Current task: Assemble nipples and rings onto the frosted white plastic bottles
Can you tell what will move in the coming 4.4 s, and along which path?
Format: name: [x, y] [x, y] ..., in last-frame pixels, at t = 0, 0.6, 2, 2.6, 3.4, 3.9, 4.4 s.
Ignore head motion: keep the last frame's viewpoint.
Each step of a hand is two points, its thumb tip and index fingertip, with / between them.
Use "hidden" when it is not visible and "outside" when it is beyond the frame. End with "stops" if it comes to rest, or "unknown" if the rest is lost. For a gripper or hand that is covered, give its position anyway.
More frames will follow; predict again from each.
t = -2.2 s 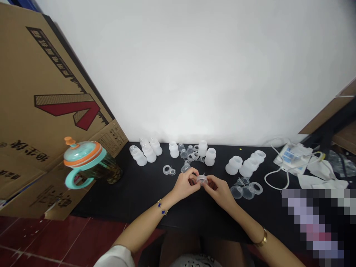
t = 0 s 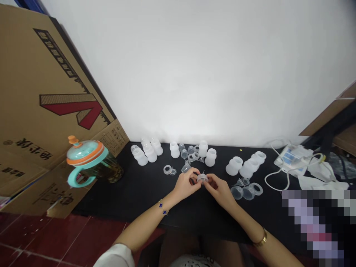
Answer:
right hand: [205, 182]/[204, 179] [204, 182]/[204, 181] [204, 183]/[204, 182] [204, 183]/[204, 182] [202, 184]/[201, 184] [204, 181]/[202, 184] [204, 182]/[204, 186]

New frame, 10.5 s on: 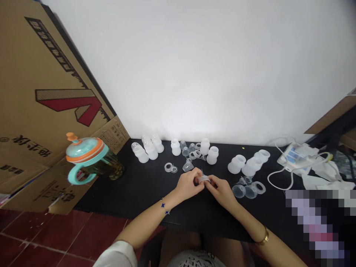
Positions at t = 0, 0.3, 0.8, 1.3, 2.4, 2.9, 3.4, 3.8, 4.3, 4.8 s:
right hand: [205, 181]/[206, 186] [206, 181]/[206, 185] [205, 182]/[206, 187] [206, 180]/[203, 183] [206, 180]/[204, 176] [207, 179]/[205, 175] [205, 180]/[204, 176] [205, 180]/[204, 177] [206, 181]/[205, 177] [206, 182]/[207, 180]

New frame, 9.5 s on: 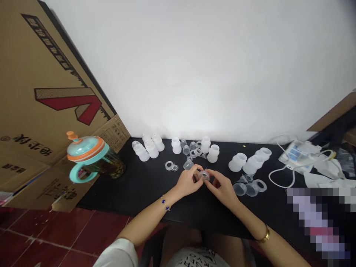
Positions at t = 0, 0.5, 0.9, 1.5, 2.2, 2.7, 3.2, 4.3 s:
left hand: [202, 179]/[204, 172] [204, 181]/[204, 176] [204, 180]/[205, 176] [204, 179]/[204, 178] [204, 179]/[205, 176] [204, 181]/[205, 176] [199, 177]/[200, 175] [200, 171]/[199, 170]

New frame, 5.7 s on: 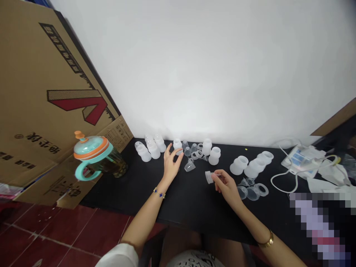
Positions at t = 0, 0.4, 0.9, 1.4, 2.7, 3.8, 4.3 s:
clear nipple with screw ring: [210, 177] [209, 177] [211, 177] [212, 176] [213, 172] [218, 170] [215, 171]
frosted white plastic bottle: [178, 146] [178, 146] [177, 147] hidden [199, 169] [202, 178] [202, 178]
right hand: [212, 174]/[213, 177] [212, 174]/[211, 175] [213, 173]/[214, 174] [214, 174]/[215, 174] [218, 169]/[212, 172] [219, 170]/[218, 167] [216, 174]/[216, 167]

